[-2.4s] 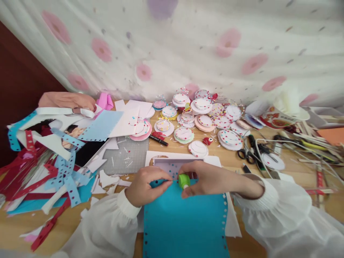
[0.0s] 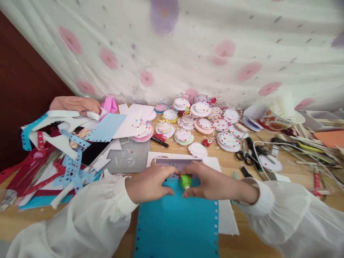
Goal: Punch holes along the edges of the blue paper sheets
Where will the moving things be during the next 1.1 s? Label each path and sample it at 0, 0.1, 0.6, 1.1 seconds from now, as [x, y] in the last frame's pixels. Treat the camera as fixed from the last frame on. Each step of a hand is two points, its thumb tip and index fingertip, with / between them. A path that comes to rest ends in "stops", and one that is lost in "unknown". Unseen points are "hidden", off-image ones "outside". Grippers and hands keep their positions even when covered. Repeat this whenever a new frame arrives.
left hand: [173, 195]/[180, 176] [173, 194]/[181, 177] [193, 206]/[189, 168] [186, 201]/[187, 167]
right hand: [183, 197]/[179, 183] [183, 195]/[180, 183] [183, 190]/[177, 180] [181, 188]/[174, 177]

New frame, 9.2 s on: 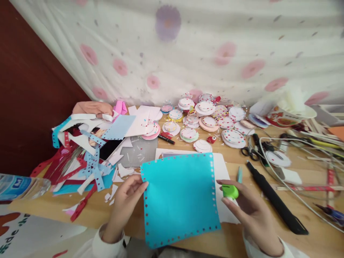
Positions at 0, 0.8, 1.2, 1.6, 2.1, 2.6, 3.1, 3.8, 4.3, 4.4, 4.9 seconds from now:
blue paper sheet with punched edges: [181, 197] [169, 169] [165, 188] [190, 204] [189, 220] [186, 222] [186, 217] [188, 215] stops
small green hole punch: [230, 191] [197, 166] [222, 167] [223, 167] stops
left hand: [148, 183]/[145, 181] [146, 154]/[147, 152] [141, 173]/[139, 171] [153, 183]/[153, 174] [168, 183]/[168, 167] [177, 180]/[181, 176] [176, 193]/[176, 172] [185, 200]/[181, 175] [183, 201]/[178, 175] stops
right hand: [224, 198]/[223, 183] [194, 171]/[191, 165] [216, 168]/[219, 161] [233, 163]/[214, 158] [205, 179]/[203, 179] [196, 191]/[186, 176] [196, 197]/[187, 180] [194, 200]/[185, 180] stops

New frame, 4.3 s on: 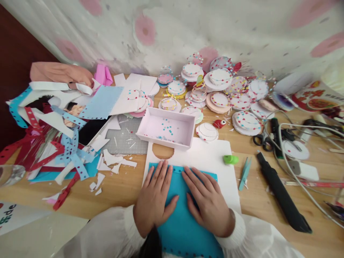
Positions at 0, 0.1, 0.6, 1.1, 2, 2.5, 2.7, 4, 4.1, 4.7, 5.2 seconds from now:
blue paper sheet with punched edges: [183, 213] [183, 213] [182, 212] [182, 217] [179, 218] [174, 213] [177, 213] [163, 203] [157, 204] [153, 198] [153, 197]
long black utility knife: [283, 193] [283, 193] [283, 193] [283, 193] [283, 193] [283, 193] [283, 193] [280, 192] [282, 190] [230, 236] [232, 227]
left hand: [177, 195]/[174, 167] [177, 195]/[173, 167] [177, 194]/[174, 168] [178, 192]/[178, 167] [175, 191]/[177, 166] [170, 187]/[175, 164] [186, 195]/[190, 170] [182, 204]/[189, 178] [175, 201]/[184, 180] [188, 183]/[169, 157] [194, 190]/[171, 159]
right hand: [190, 194]/[182, 174] [190, 194]/[181, 174] [190, 194]/[182, 174] [186, 190]/[180, 170] [183, 190]/[178, 170] [206, 203]/[204, 181] [203, 204]/[203, 182] [273, 192]/[284, 184] [279, 194]/[286, 185] [234, 243]/[224, 223] [236, 235]/[229, 214]

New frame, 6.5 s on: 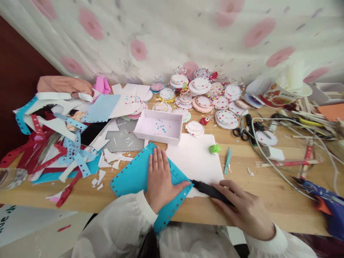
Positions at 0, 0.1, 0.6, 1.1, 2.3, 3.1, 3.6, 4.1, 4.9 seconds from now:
blue paper sheet with punched edges: [151, 184] [152, 186] [153, 190] [157, 196] [160, 198] [160, 195] [160, 195] [161, 195] [139, 207]
small green hole punch: [214, 148] [214, 148] [214, 148] [214, 148] [214, 148] [214, 148] [214, 148] [214, 150] [169, 151]
long black utility knife: [215, 193] [216, 196] [205, 186] [202, 188] [188, 169] [266, 188] [273, 182] [280, 194] [280, 194]
narrow blue punched paper strip: hidden hidden hidden hidden hidden [161, 167] [82, 143] [98, 133] [98, 133]
left hand: [190, 183]/[165, 151] [192, 186]/[166, 153] [194, 192]/[168, 156] [200, 206]/[177, 163] [201, 210]/[175, 164] [154, 163]/[155, 175] [77, 146]/[89, 151] [150, 169]/[147, 156] [110, 206]/[109, 198]
right hand: [220, 199]/[213, 186] [221, 202]/[214, 189] [208, 189]/[202, 177] [204, 192]/[200, 179] [186, 170]/[186, 161] [262, 189]/[269, 182] [269, 181]/[283, 174] [215, 158]/[218, 146] [170, 159]/[167, 151]

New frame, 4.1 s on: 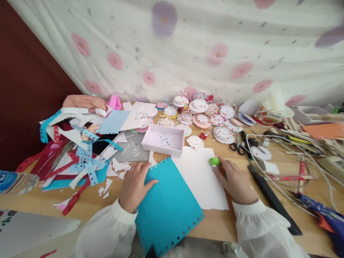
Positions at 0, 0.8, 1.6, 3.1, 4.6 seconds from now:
blue paper sheet with punched edges: [166, 204] [146, 212] [171, 217] [185, 197] [184, 201]
small green hole punch: [214, 162] [173, 161] [218, 194] [188, 152] [179, 165]
shallow white box with paper dots: [163, 140] [163, 139] [177, 156] stops
left hand: [156, 178]/[153, 165] [122, 207]/[120, 201] [137, 202]/[137, 197] [171, 167]/[165, 175] [174, 168]/[170, 176]
right hand: [216, 169]/[218, 158] [175, 167]/[172, 161] [219, 202]/[214, 186] [189, 158]/[187, 148] [177, 172]/[174, 166]

